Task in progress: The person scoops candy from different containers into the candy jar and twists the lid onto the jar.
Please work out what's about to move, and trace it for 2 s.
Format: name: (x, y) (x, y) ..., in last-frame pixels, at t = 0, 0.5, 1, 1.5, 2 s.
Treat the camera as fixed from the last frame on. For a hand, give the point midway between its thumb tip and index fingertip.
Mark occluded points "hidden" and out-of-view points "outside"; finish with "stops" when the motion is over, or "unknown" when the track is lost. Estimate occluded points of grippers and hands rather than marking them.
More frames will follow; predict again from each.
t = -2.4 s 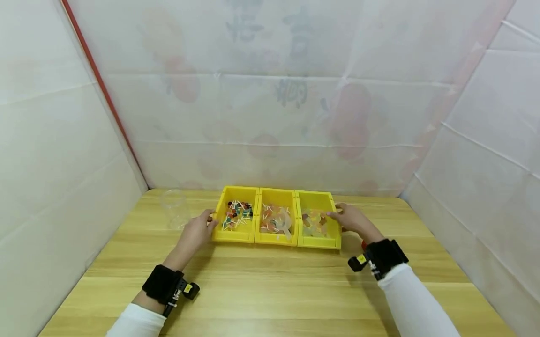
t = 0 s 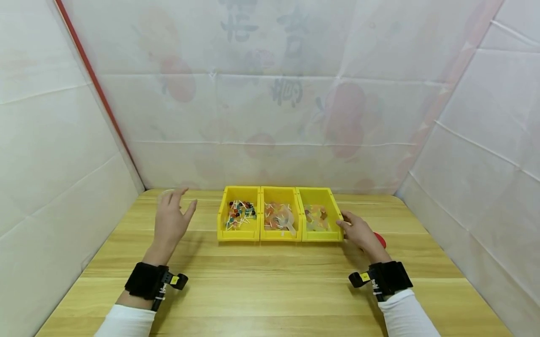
clear plastic jar: (175, 210) (175, 210) (174, 211) (180, 221) (199, 242)
left hand: (192, 197) (169, 196) (172, 207) (179, 219) (199, 240)

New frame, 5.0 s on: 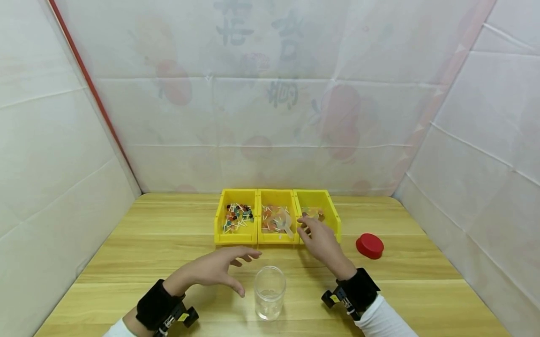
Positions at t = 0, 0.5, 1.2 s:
left hand: (256, 273) (240, 229) (223, 210)
right hand: (301, 228) (297, 233) (290, 231)

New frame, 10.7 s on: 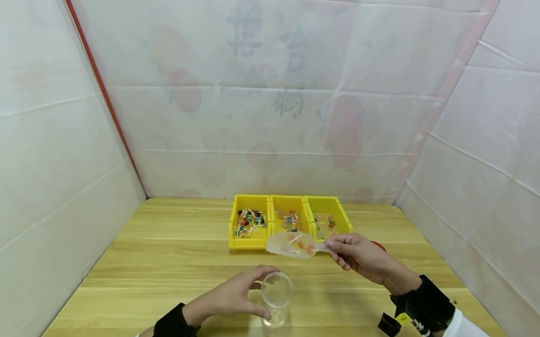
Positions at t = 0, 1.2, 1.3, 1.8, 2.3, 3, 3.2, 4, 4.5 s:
translucent plastic scoop: (294, 245) (297, 266) (297, 266) (298, 268) (300, 269) (308, 260) (312, 250) (338, 228) (342, 228)
scoopful of orange lollipops: (301, 245) (301, 267) (299, 267) (295, 269) (279, 277) (267, 298) stops
left hand: (279, 296) (272, 292) (272, 292) (272, 294) (272, 295) (271, 293) (268, 282) (241, 231) (237, 218)
right hand: (333, 249) (335, 261) (335, 262) (336, 262) (337, 261) (347, 254) (352, 252) (368, 238) (366, 235)

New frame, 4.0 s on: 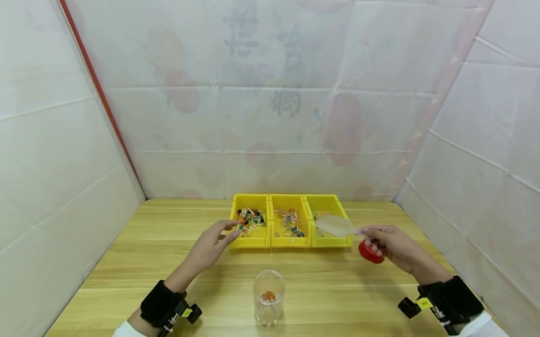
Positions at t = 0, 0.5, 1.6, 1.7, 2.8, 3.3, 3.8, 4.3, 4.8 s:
translucent plastic scoop: (337, 226) (341, 226) (339, 227) (339, 227) (325, 225) (321, 220) (319, 217) (323, 218) (336, 225)
left hand: (241, 230) (236, 218) (234, 221) stops
right hand: (367, 236) (365, 233) (361, 225) (360, 225) (343, 231) (329, 227) (334, 223) (340, 227) (351, 237)

